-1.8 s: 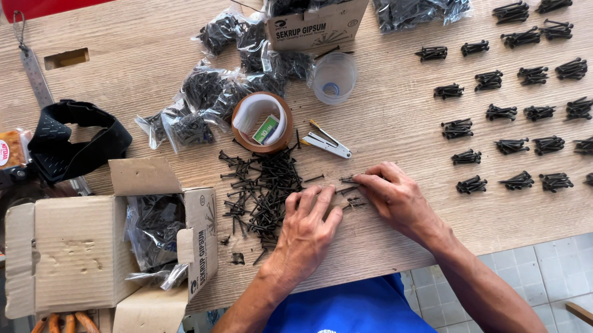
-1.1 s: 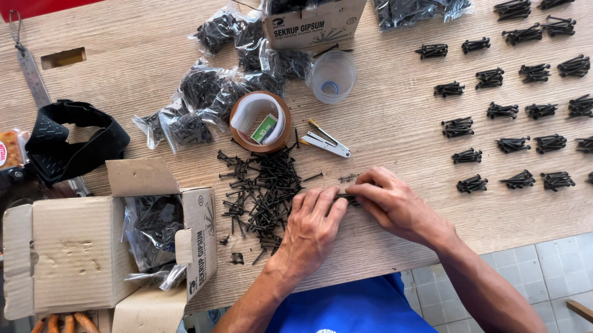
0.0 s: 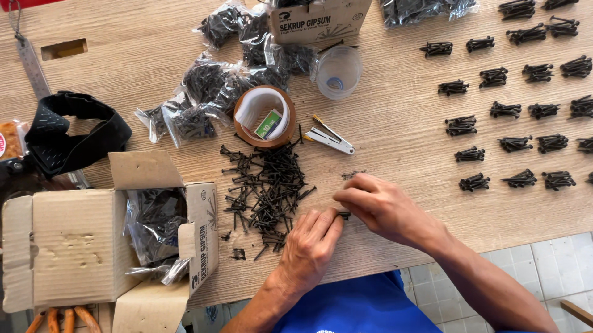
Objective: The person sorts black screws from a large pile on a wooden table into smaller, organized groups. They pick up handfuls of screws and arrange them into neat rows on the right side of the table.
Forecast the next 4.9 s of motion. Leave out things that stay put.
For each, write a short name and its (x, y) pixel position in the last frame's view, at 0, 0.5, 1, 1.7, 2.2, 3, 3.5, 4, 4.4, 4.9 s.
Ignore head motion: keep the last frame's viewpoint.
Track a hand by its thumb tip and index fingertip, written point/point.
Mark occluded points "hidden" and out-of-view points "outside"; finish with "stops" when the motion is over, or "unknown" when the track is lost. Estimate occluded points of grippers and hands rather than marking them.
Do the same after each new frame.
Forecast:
bunch of black screws: (343, 215) (334, 220) (329, 214) (346, 221) (351, 220) (351, 225) (350, 225) (353, 224) (353, 223) (360, 227)
left hand: (334, 221)/(340, 217) (324, 229)/(329, 225) (319, 224)/(325, 218) (338, 230)/(342, 225) (341, 229)/(346, 225) (340, 233)/(345, 230) (341, 232)/(345, 230) (343, 232)/(347, 229) (343, 231)/(347, 229) (350, 235)/(354, 233)
right hand: (344, 204)/(336, 198) (313, 192)/(317, 189) (327, 184)/(329, 174) (373, 188)/(372, 173) (368, 197)/(367, 181) (341, 192)/(340, 184) (367, 185)/(371, 184) (349, 205)/(353, 202) (369, 208)/(362, 189) (368, 216)/(367, 207)

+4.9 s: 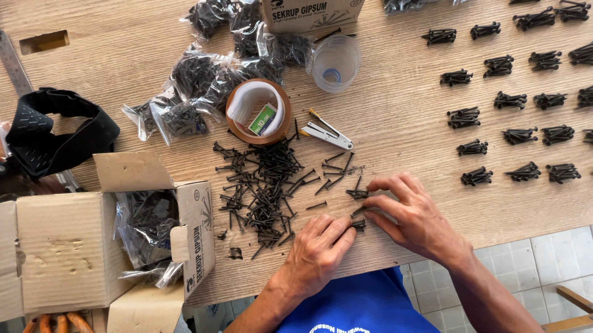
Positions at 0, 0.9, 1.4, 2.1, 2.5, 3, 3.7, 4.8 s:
bunch of black screws: (358, 224) (359, 217) (356, 209) (373, 203) (398, 187) (399, 54) (396, 34) (391, 38)
left hand: (348, 233)/(352, 231) (347, 227)/(351, 225) (349, 222)/(351, 199) (359, 217)/(368, 200) (378, 203)/(387, 181) (382, 85)/(389, 37) (378, 75)/(381, 24) (351, 179)/(354, 165)
right hand: (366, 212)/(366, 203) (366, 192)/(353, 183) (354, 215)/(354, 202) (380, 219)/(365, 207) (401, 201)/(385, 192) (388, 62)/(398, 65) (389, 58)/(389, 33) (395, 51)/(383, 29)

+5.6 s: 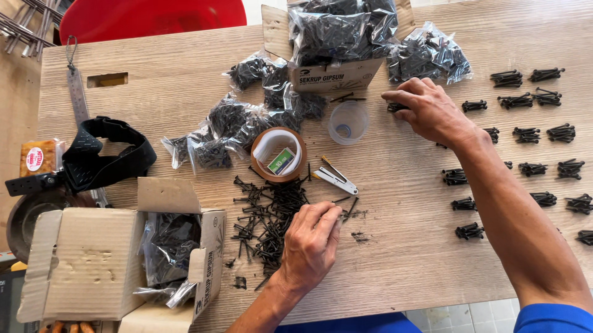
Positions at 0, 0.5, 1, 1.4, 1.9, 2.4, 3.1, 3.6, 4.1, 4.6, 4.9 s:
bunch of black screws: hidden hidden (343, 210) (343, 210) (340, 214) (342, 215) (359, 230) hidden hidden hidden hidden
left hand: (339, 220)/(339, 207) (315, 216)/(310, 201) (320, 244)/(321, 242) (325, 252)/(328, 250) (324, 253)/(328, 249) (318, 252)/(324, 244) (326, 254)/(330, 248) (323, 247)/(328, 242) (306, 248)/(317, 243) (312, 251)/(319, 246) (316, 254)/(323, 245)
right hand: (396, 116)/(382, 96) (391, 154)/(390, 139) (359, 208)/(356, 205) (358, 205)/(361, 205) (342, 220)/(341, 199) (347, 216)/(346, 205) (368, 230)/(361, 222) (336, 219)/(327, 214) (333, 218)/(327, 217) (342, 223)/(327, 223) (333, 226)/(328, 220)

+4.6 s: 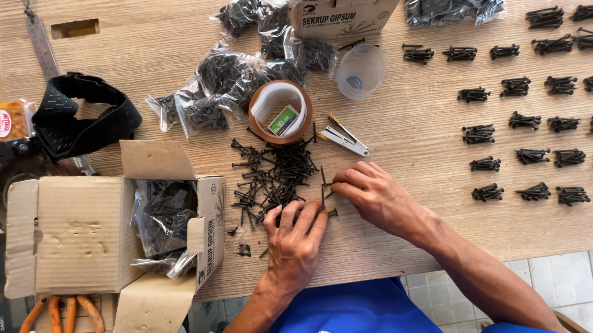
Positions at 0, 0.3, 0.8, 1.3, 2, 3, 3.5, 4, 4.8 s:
bunch of black screws: hidden hidden hidden (332, 220) (333, 224) (380, 202) (383, 198) (403, 172) (416, 111)
left hand: (319, 218)/(325, 212) (323, 221)/(330, 211) (324, 220)/(328, 215) (326, 229)/(331, 226) (327, 233)/(332, 227) (366, 205)/(373, 184) (361, 203)/(381, 185) (382, 187)/(396, 157) (395, 119)/(416, 92)
right hand: (349, 188)/(333, 188) (340, 191)/(334, 185) (347, 190)/(344, 185) (348, 211)/(337, 208) (353, 214)/(331, 217) (377, 215)/(373, 190) (391, 203)/(379, 190) (407, 184)/(402, 163) (417, 111)/(419, 112)

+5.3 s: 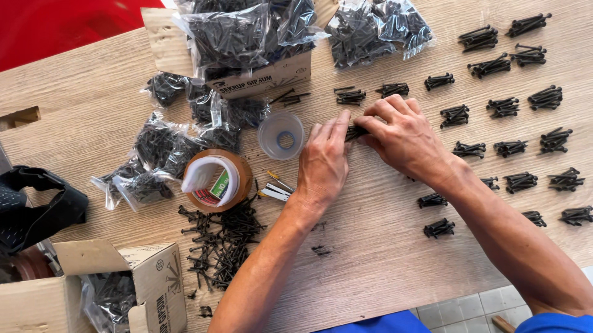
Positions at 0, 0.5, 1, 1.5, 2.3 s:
left hand: (344, 145)/(347, 111) (350, 164)/(351, 133) (236, 265)/(232, 250) (250, 269)/(241, 242) (280, 254)/(278, 235)
right hand: (362, 137)/(360, 122) (366, 151)/(359, 127) (273, 249)/(250, 234) (281, 244)/(272, 231) (314, 236)/(302, 222)

